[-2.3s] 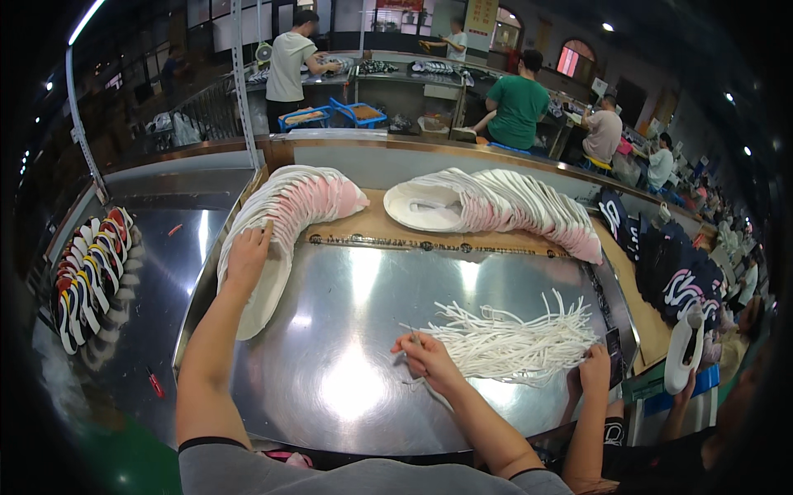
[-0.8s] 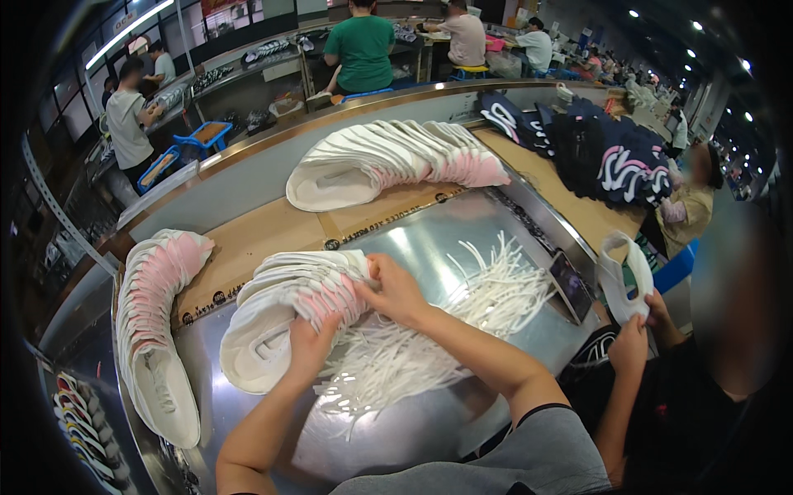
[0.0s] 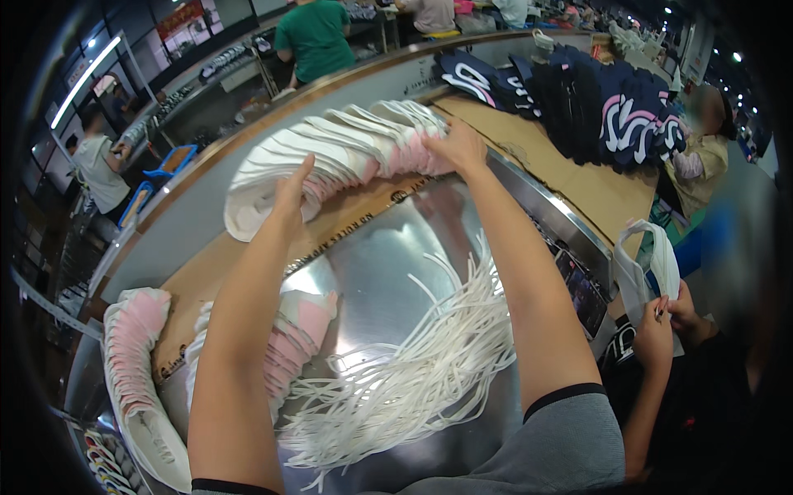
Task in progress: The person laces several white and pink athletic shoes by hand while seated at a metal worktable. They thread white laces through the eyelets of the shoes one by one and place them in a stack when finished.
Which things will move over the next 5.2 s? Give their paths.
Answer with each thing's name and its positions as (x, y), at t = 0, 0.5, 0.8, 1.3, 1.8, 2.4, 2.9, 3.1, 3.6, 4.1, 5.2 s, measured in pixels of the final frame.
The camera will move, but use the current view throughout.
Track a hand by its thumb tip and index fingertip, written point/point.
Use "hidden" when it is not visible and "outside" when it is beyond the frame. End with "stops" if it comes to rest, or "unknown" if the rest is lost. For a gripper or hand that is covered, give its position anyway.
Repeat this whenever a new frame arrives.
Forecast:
short stack of white and pink shoe uppers: (283, 346) (283, 346) (283, 346) (245, 359) (243, 366) stops
long stack of white and pink shoe uppers: (341, 151) (377, 199) (384, 206) stops
pile of white laces: (415, 369) (415, 369) (409, 366) (389, 399) (397, 394) stops
single white and pink shoe upper: hidden hidden hidden (228, 416) (238, 415) (228, 415) (219, 460) outside outside outside outside
single white shoelace: hidden hidden hidden hidden (333, 455) hidden outside outside outside outside outside
small metal lacing tool: hidden hidden hidden hidden hidden hidden outside outside (366, 494) (350, 491) outside
left hand: (304, 162)/(298, 173) (349, 225)/(350, 231) (384, 369)/(364, 329) (271, 449)/(252, 433) (304, 413)/(269, 385) (270, 386)/(249, 370) (230, 491)/(224, 469) outside outside (299, 493)/(323, 490) outside
right hand: (421, 143)/(443, 127) (485, 207)/(483, 186) (433, 291)/(425, 283) (389, 435)/(368, 429) (353, 453)/(337, 447) unknown

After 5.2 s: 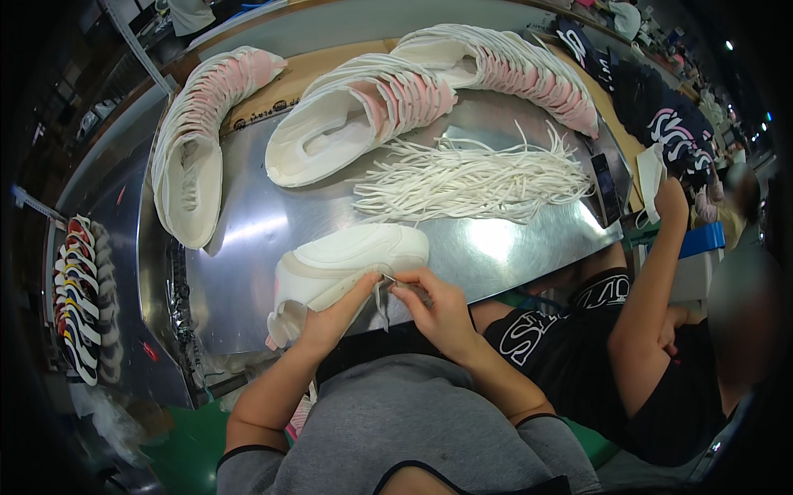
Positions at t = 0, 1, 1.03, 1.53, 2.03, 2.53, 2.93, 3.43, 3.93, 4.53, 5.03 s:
single white and pink shoe upper: (351, 266) (336, 256) (337, 254) (339, 243) (320, 189) (343, 265) (349, 258) (357, 262) (345, 271) (352, 269) (364, 272)
single white shoelace: (383, 303) (373, 288) (376, 287) (380, 257) (390, 265) (388, 311) (384, 287) (388, 274) (401, 307) (380, 317) (387, 311)
small metal lacing tool: (409, 288) (425, 249) (428, 245) (400, 281) (471, 365) (397, 257) (424, 260) (458, 262) (490, 265) (437, 261) (441, 265)
left hand: (373, 281)/(372, 266) (341, 285)/(341, 273) (345, 289)/(345, 273) (355, 275)/(357, 267) (303, 233)/(304, 216) (365, 287)/(365, 269) (375, 277)/(367, 275) (375, 284)/(372, 276) (361, 306)/(362, 293) (374, 287)/(374, 291) (362, 275)/(363, 276)
right hand: (395, 291)/(398, 281) (391, 259)/(400, 245) (394, 253)/(403, 238) (377, 283)/(386, 276) (451, 371)/(456, 365) (375, 263)/(382, 256) (394, 260)/(400, 251) (397, 289)/(405, 287) (443, 281)/(457, 263) (401, 274)/(419, 241) (412, 267)/(422, 252)

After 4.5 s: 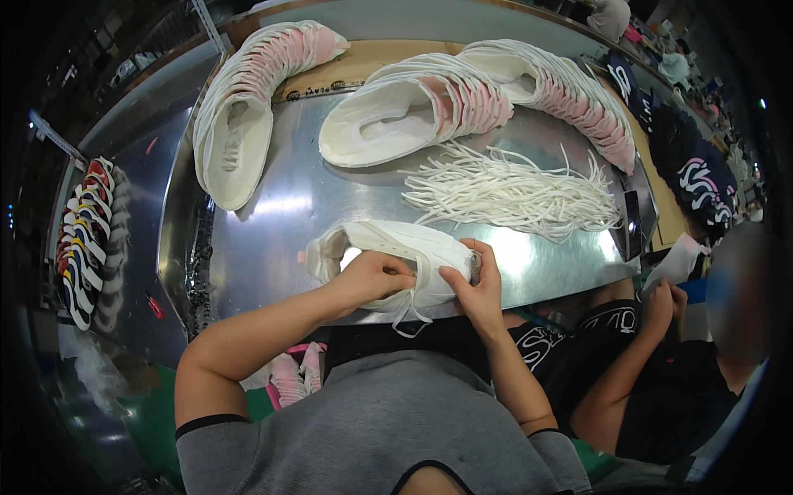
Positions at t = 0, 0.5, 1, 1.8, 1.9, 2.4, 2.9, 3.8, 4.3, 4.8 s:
single white and pink shoe upper: (394, 257) (405, 262) (408, 267) (412, 254) (412, 254) (406, 269) (410, 270) (403, 276) (400, 275) (407, 265)
single white shoelace: (411, 309) (420, 304) (295, 253) (442, 280) (441, 280) (423, 273) (420, 270) (415, 285) (424, 277) (416, 269)
small metal lacing tool: (476, 264) (478, 268) (491, 262) (466, 258) (467, 262) (447, 274) (433, 273) hidden hidden hidden
left hand: (411, 279)/(409, 282) (402, 265)/(401, 266) (161, 233)/(163, 233) (429, 255)/(430, 242) (408, 263)/(410, 243) (410, 261)/(404, 256) (412, 262)/(405, 250) (407, 283)/(409, 274) (401, 277)/(398, 259) (407, 267)/(407, 258)
right hand: (441, 270)/(461, 242) (451, 266)/(461, 253) (469, 257)/(481, 244) (437, 261)/(434, 250) (443, 259)/(439, 251) (428, 274)/(439, 256) (420, 274)/(437, 257) (418, 282)/(428, 271) (438, 253)/(437, 242) (427, 251)/(432, 240)

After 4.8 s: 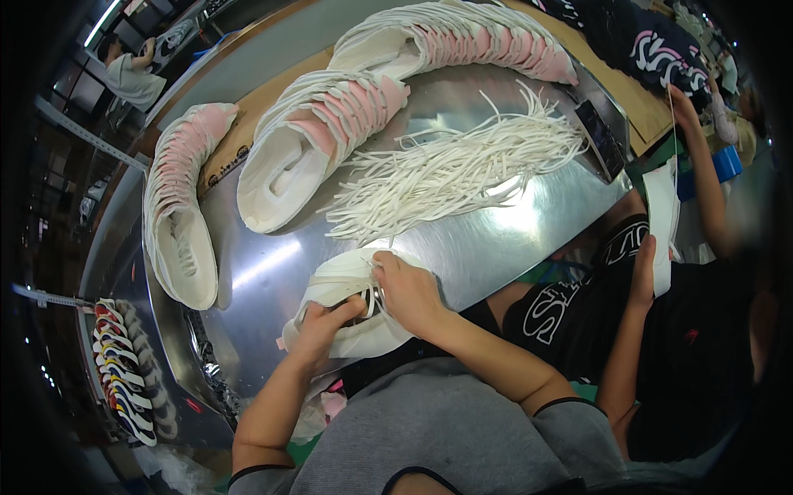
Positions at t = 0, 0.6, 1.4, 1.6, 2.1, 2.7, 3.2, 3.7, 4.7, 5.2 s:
single white and pink shoe upper: (357, 301) (351, 297) (352, 299) (353, 292) (353, 292) (342, 292) (350, 288) (356, 299) (349, 326) (345, 328)
single white shoelace: (373, 297) (379, 295) (371, 297) (381, 292) (378, 293) (367, 290) (376, 288) (383, 298) (381, 324) (373, 332)
small metal lacing tool: hidden hidden hidden (400, 292) (390, 314) (372, 315) (380, 312) (382, 306) (387, 291) (378, 304)
left hand: (357, 304)/(358, 292) (356, 326)/(351, 322) (365, 325)/(358, 325) (363, 317)/(354, 316) (362, 313)/(350, 306) (362, 318)/(352, 312) (362, 315)/(351, 307) (371, 332)/(362, 325) (371, 342)/(349, 314) (359, 320)/(342, 304)
right hand: (376, 276)/(378, 262) (393, 261)/(392, 249) (389, 288)/(365, 263) (393, 306)/(388, 286) (392, 320)/(398, 317) (379, 316)/(385, 316) (386, 318)/(394, 315) (395, 322)/(399, 312) (366, 304)/(363, 299) (368, 313)/(368, 298)

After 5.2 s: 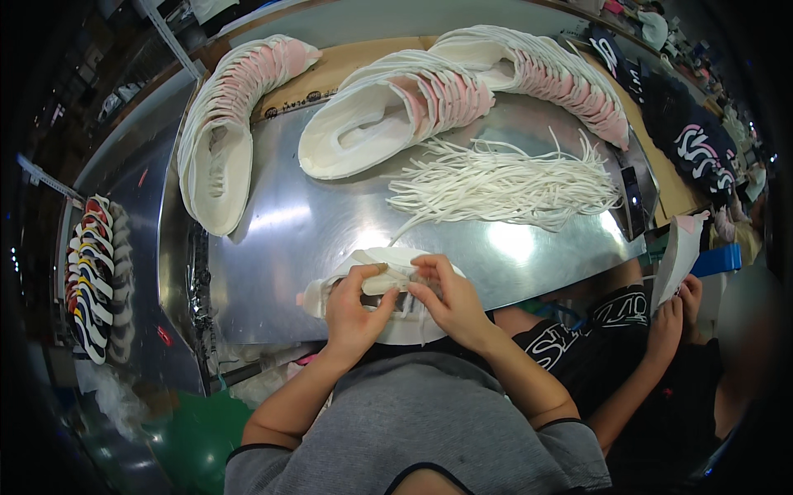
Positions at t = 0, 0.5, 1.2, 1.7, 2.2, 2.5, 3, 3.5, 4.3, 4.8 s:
single white and pink shoe upper: (383, 295) (393, 291) (398, 281) (408, 272) (412, 257) (431, 274) (425, 297) (417, 275) stops
single white shoelace: (409, 306) (404, 305) (420, 285) (421, 284) (423, 267) (445, 293) (446, 307) (444, 304) (432, 271) (438, 273)
small metal lacing tool: (423, 280) (409, 289) (453, 256) (458, 295) (463, 336) (477, 310) (472, 335) (464, 308) (454, 277) (451, 304)
left hand: (393, 292)/(380, 271) (392, 298)/(379, 273) (380, 290)/(378, 262) (404, 298)/(400, 288) (413, 292)/(409, 285) (431, 315)/(429, 313) (421, 343)/(426, 346) (415, 316)/(418, 311) (424, 297)/(421, 277) (431, 293)/(418, 285)
right hand: (412, 286)/(413, 271) (407, 296)/(414, 283) (444, 263)/(452, 253) (432, 304)/(439, 294) (438, 343)/(437, 330) (452, 310)/(445, 312) (455, 341)/(428, 340) (461, 327)/(444, 334) (440, 277)/(440, 263) (453, 311)/(458, 300)

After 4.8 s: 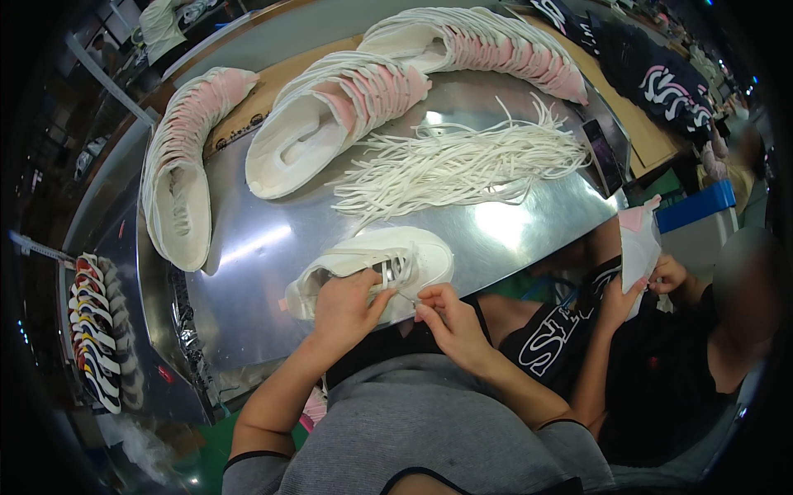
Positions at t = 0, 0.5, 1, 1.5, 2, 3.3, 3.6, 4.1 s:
single white and pink shoe upper: (372, 272) (371, 276) (371, 283) (362, 295) (363, 299) stops
single white shoelace: (395, 271) (394, 278) (395, 310) (390, 317) (389, 300) (379, 298) (379, 308) (382, 296)
small metal lacing tool: (415, 301) (409, 298) (403, 295) (397, 292) (431, 276) (381, 289) (398, 282) (424, 271)
left hand: (393, 292)/(378, 286) (395, 306)/(384, 298) (384, 319)/(378, 316) (383, 325)/(378, 322) (381, 318)/(370, 283) (368, 299)/(353, 271) (359, 305)/(348, 273) (369, 312)/(359, 280)
right hand: (417, 307)/(422, 295) (407, 301)/(413, 298) (418, 311)/(412, 290) (386, 302)/(387, 289) (408, 288)/(405, 280) (391, 292)/(397, 284) (385, 292)/(388, 283) (406, 278)/(403, 261)

